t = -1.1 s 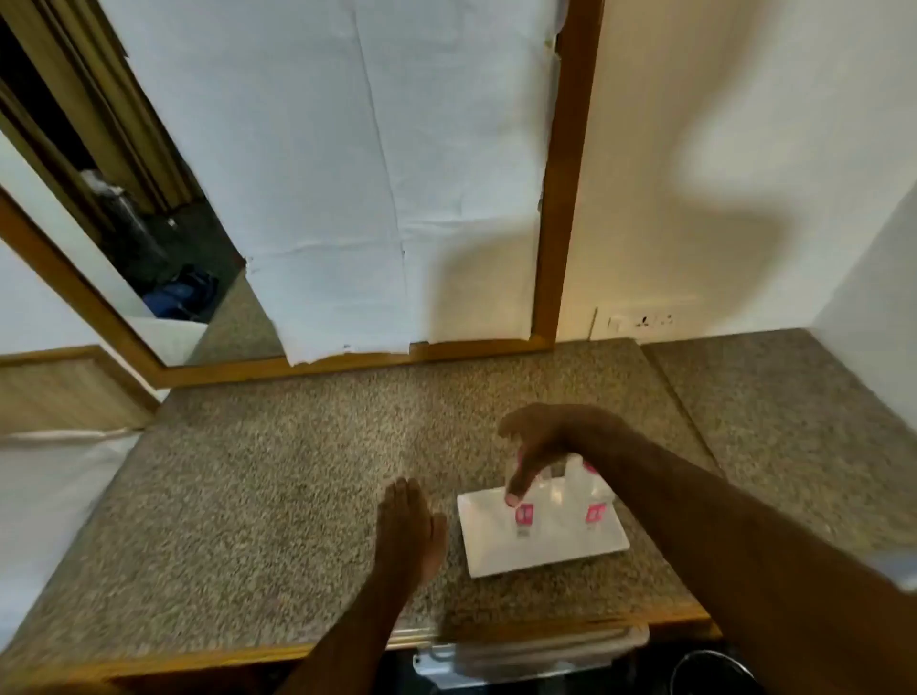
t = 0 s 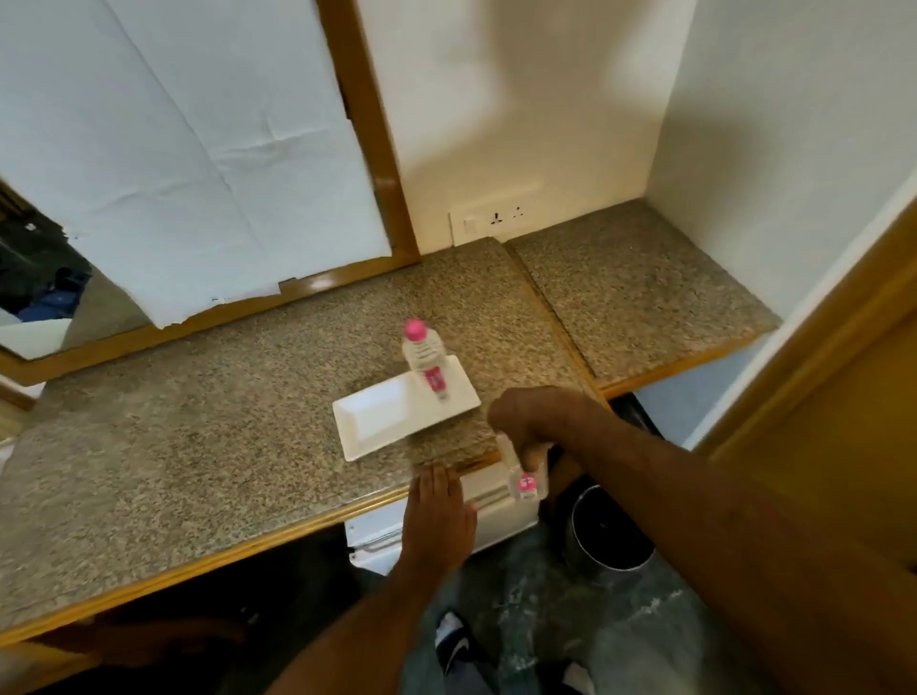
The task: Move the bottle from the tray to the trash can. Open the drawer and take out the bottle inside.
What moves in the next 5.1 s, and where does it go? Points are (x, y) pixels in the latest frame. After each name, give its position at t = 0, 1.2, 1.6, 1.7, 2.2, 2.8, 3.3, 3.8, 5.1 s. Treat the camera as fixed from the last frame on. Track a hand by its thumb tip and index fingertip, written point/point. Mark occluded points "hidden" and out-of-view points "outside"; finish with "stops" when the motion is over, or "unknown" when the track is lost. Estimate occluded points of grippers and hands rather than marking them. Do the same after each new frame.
clear water bottle with pink cap: (523, 467) (594, 527) (603, 537) stops
white mini fridge door: (480, 522) (480, 522) (480, 522) (480, 522) (492, 519) (492, 521) (505, 556) (550, 609) (588, 611)
left hand: (479, 509)/(452, 474) (563, 410)/(539, 380) (508, 477)/(506, 445) (464, 516)/(471, 486) (390, 555)/(380, 541) (390, 563)/(383, 549) (405, 582)/(402, 568) (446, 580)/(441, 564) unknown
right hand: (542, 464)/(516, 435) (624, 530)/(633, 507) (574, 551)/(570, 543) (542, 549)/(540, 541) (419, 535)/(420, 521) (416, 545)/(418, 528) (434, 570)/(444, 575) (505, 612)/(500, 603) unknown

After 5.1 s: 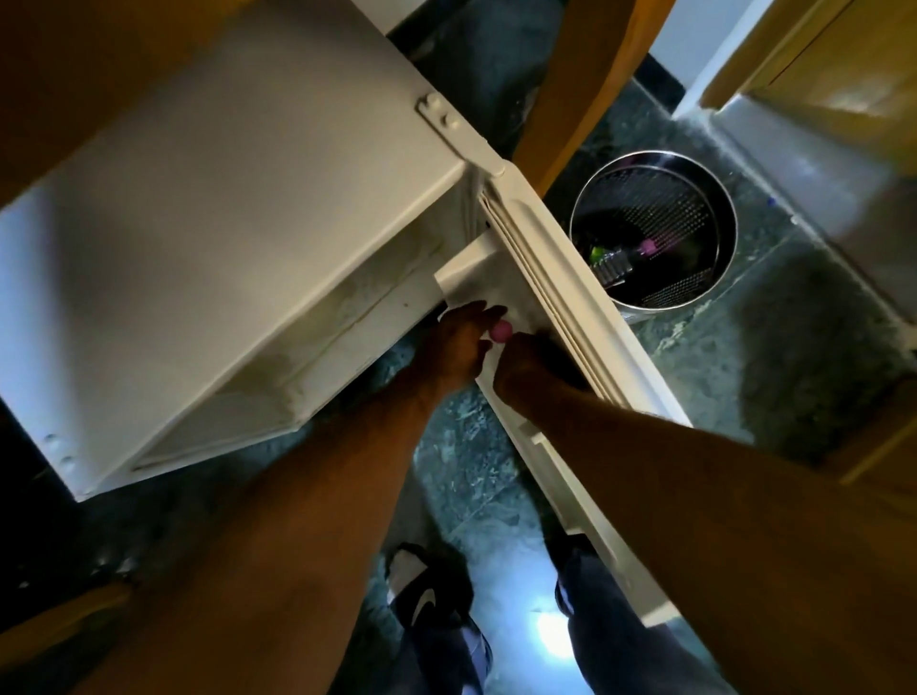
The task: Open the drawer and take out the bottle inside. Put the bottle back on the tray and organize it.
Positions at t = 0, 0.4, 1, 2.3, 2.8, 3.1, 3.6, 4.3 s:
white mini fridge door: (598, 365) (598, 365) (598, 365) (336, 377) outside outside hidden hidden
clear water bottle with pink cap: (499, 334) (468, 358) (379, 434) outside hidden hidden hidden hidden
clear water bottle with pink cap: hidden hidden (651, 414) (404, 432) (354, 477) hidden hidden hidden

